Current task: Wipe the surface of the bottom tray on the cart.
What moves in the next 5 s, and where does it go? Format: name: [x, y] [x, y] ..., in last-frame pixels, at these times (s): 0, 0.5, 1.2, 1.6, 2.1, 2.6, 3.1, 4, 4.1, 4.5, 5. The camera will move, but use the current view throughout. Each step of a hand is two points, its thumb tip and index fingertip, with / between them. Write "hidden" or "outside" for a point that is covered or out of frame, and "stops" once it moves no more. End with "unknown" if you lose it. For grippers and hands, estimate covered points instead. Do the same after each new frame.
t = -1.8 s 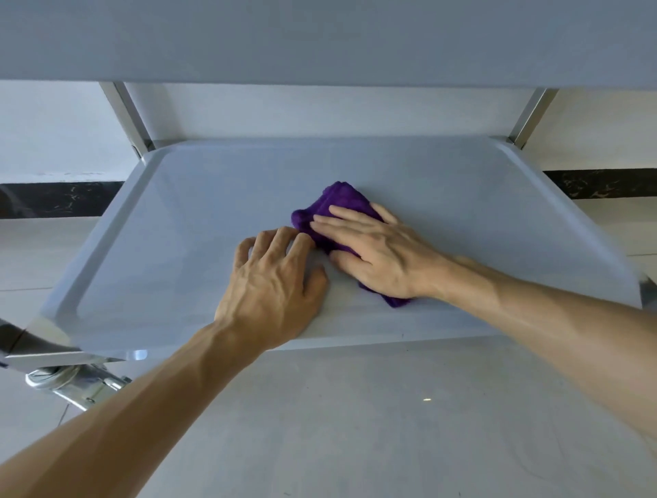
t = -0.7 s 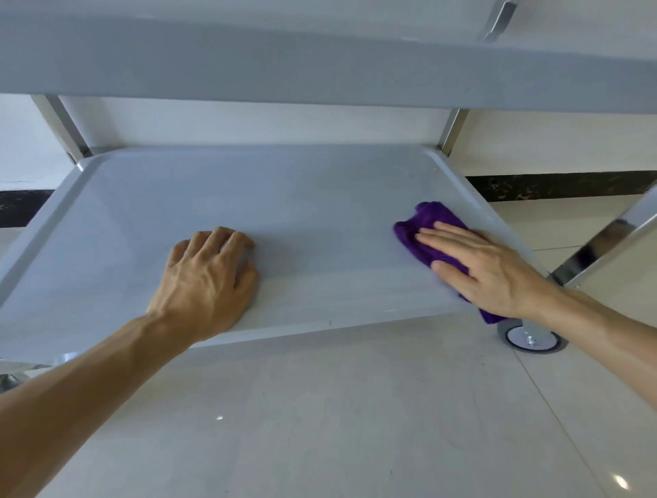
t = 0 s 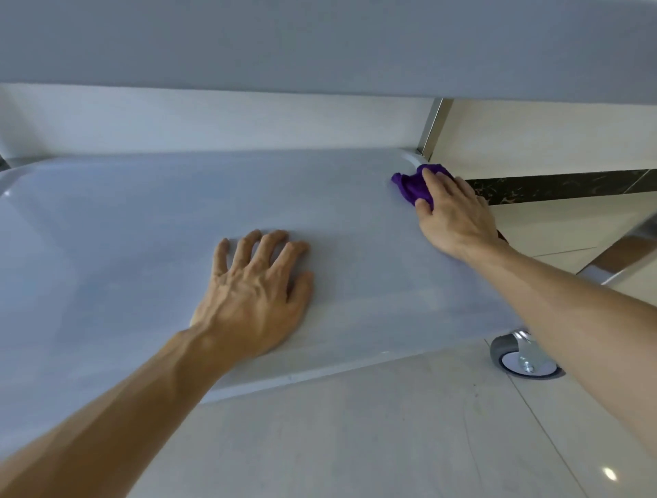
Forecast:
purple cleaning cloth: [431, 190] [330, 198] [315, 179] [317, 239] [287, 226] [72, 275] [293, 341] [377, 325] [424, 316] [525, 320] outside
left hand: [305, 272]/[303, 246] [306, 271]/[304, 247] [309, 271]/[303, 240] [269, 232]/[263, 206] [336, 227]/[320, 200] [109, 278]/[107, 208] [355, 362]/[325, 263] [242, 337]/[253, 309] [242, 335]/[253, 307] [273, 339]/[285, 308] outside
right hand: [423, 200]/[428, 173] [336, 221]/[321, 196] [310, 187]/[300, 174] [365, 194]/[347, 175] [374, 220]/[358, 204] [369, 224]/[359, 209] [372, 219]/[360, 210] [364, 405]/[321, 297] [412, 377]/[371, 286] [519, 350]/[476, 286] outside

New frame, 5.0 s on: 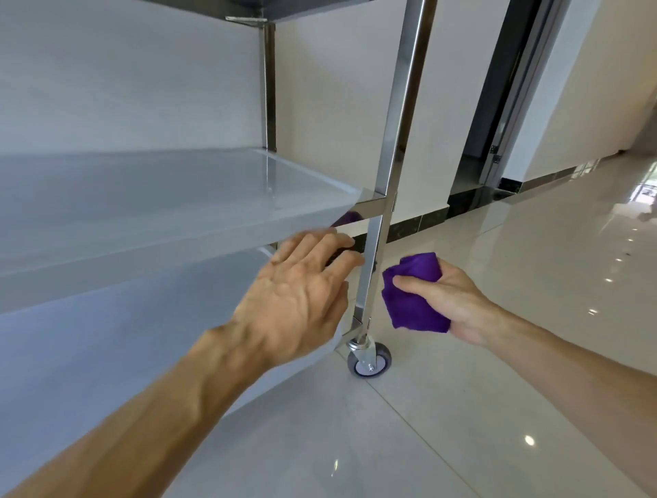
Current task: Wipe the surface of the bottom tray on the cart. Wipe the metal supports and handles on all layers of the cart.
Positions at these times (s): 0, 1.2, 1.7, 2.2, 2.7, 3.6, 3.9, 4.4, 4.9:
purple cleaning cloth: [415, 294] [357, 307] [364, 247] [363, 315] [444, 292] [502, 166] [493, 128] hidden hidden
three-tier steel cart: [174, 216] [174, 216] [174, 216] [174, 216] [174, 216] [106, 152] [69, 197] outside hidden
left hand: [337, 284]/[353, 259] [308, 245]/[316, 202] [309, 239]/[315, 200] [310, 249]/[318, 199] [351, 244]/[328, 228] outside/[554, 3] outside unknown
right hand: [389, 283]/[400, 263] [342, 295]/[363, 282] [349, 236]/[377, 221] [344, 318]/[359, 292] [427, 303]/[425, 268] [470, 168]/[470, 129] [445, 121]/[457, 86] unknown

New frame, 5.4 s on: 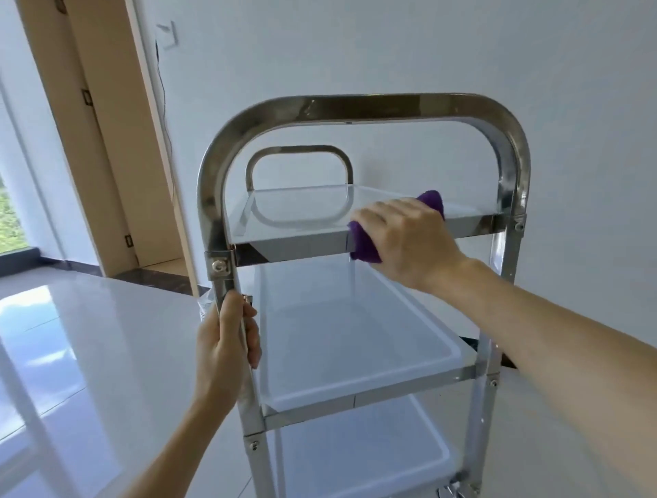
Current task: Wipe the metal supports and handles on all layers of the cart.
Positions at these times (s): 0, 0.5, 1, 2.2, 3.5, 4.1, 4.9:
purple cleaning cloth: [392, 228] [298, 236] [444, 221] [320, 391] [352, 397] [431, 382] outside
left hand: [233, 294]/[250, 320] [221, 295]/[242, 322] [213, 296]/[234, 326] [198, 302]/[212, 321] [184, 311]/[202, 332] [241, 414]/[234, 409] [235, 420]/[227, 403]
right hand: [366, 235]/[364, 222] [277, 254]/[260, 230] [421, 241]/[415, 220] [301, 436]/[295, 373] [347, 431]/[332, 386] [411, 414]/[406, 369] outside/[285, 478]

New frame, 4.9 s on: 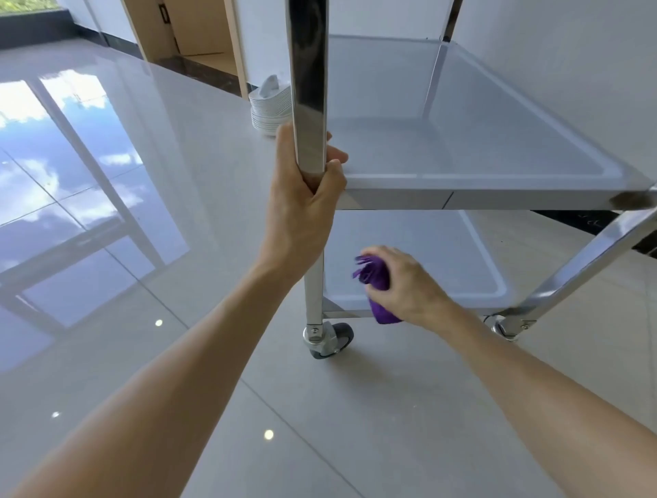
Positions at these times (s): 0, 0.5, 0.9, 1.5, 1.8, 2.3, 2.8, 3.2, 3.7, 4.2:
purple cleaning cloth: [377, 285] [344, 288] [446, 292] [345, 300] [403, 308] [403, 311] [368, 310] [445, 317] [496, 373] [589, 274]
left hand: [332, 164]/[325, 135] [326, 167]/[318, 133] [335, 171]/[324, 132] [274, 175]/[265, 135] [255, 171]/[215, 137] [379, 253]/[388, 207] [377, 254]/[405, 197] [376, 252]/[412, 197] [412, 240]/[428, 185] [449, 262]/[511, 199]
right hand: [366, 288]/[357, 257] [332, 319]/[316, 277] [426, 324]/[424, 271] [340, 330]/[324, 281] [395, 346]/[382, 294] [390, 344]/[379, 292] [359, 345]/[345, 295] [436, 350]/[423, 292] [480, 367]/[474, 331] [569, 258]/[643, 227]

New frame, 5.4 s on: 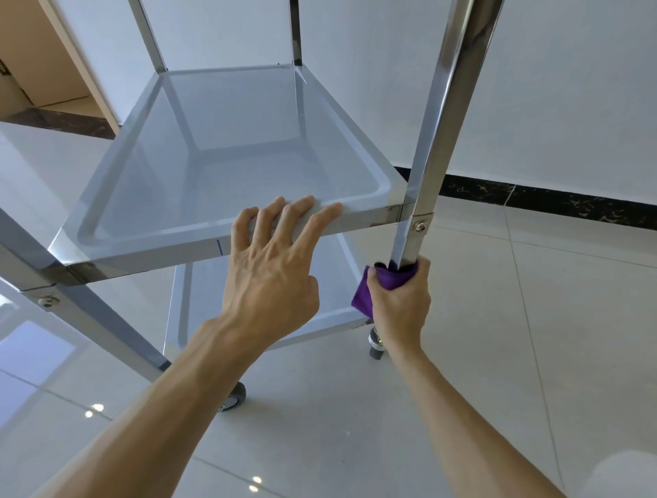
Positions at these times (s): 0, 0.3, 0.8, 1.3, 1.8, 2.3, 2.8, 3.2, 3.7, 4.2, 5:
purple cleaning cloth: [380, 289] [378, 324] [413, 189] [438, 11] [400, 183] [344, 211] [189, 239] outside outside outside outside
three-tier steel cart: [236, 169] [236, 169] [236, 169] [236, 169] [236, 169] [166, 114] [57, 122] outside outside outside [165, 122]
left hand: [294, 278]/[328, 205] [290, 278]/[327, 204] [288, 280]/[327, 209] [288, 282]/[327, 207] [327, 77]/[398, 8] unknown
right hand: [369, 269]/[397, 261] [362, 308]/[387, 292] [384, 172]/[434, 142] outside [388, 164]/[426, 147] [323, 192]/[357, 167] [143, 217]/[172, 141] outside outside outside outside

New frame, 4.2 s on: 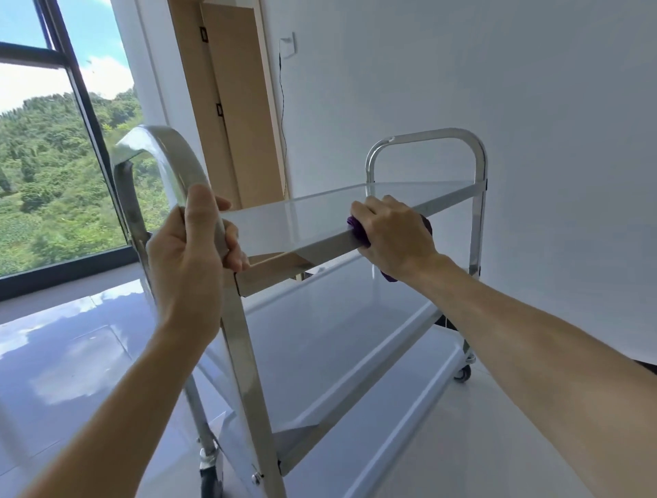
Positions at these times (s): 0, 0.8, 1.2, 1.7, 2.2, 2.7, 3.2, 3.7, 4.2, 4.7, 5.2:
purple cleaning cloth: [382, 236] [407, 239] [386, 201] [318, 242] [266, 256] [436, 242] [410, 241] [450, 234] [453, 238] [469, 236] [629, 226]
three-tier steel cart: [313, 329] [410, 333] [421, 329] [422, 336] stops
left hand: [199, 184]/[232, 210] [169, 193]/[201, 214] [178, 194]/[213, 216] [175, 193]/[214, 216] [170, 195]/[215, 222] [187, 196]/[225, 218] [181, 195]/[223, 217] [184, 172]/[163, 153] [357, 215]/[365, 215] [361, 214]/[370, 224] [360, 214]/[373, 223]
right hand: [355, 227]/[363, 220] [382, 247]/[371, 226] [324, 193]/[359, 164] [274, 217]/[317, 196] [253, 289]/[249, 239] [434, 260]/[426, 222] [412, 253]/[397, 219] [443, 240]/[449, 223] [449, 238]/[443, 221] [462, 245]/[465, 224] [620, 245]/[616, 210]

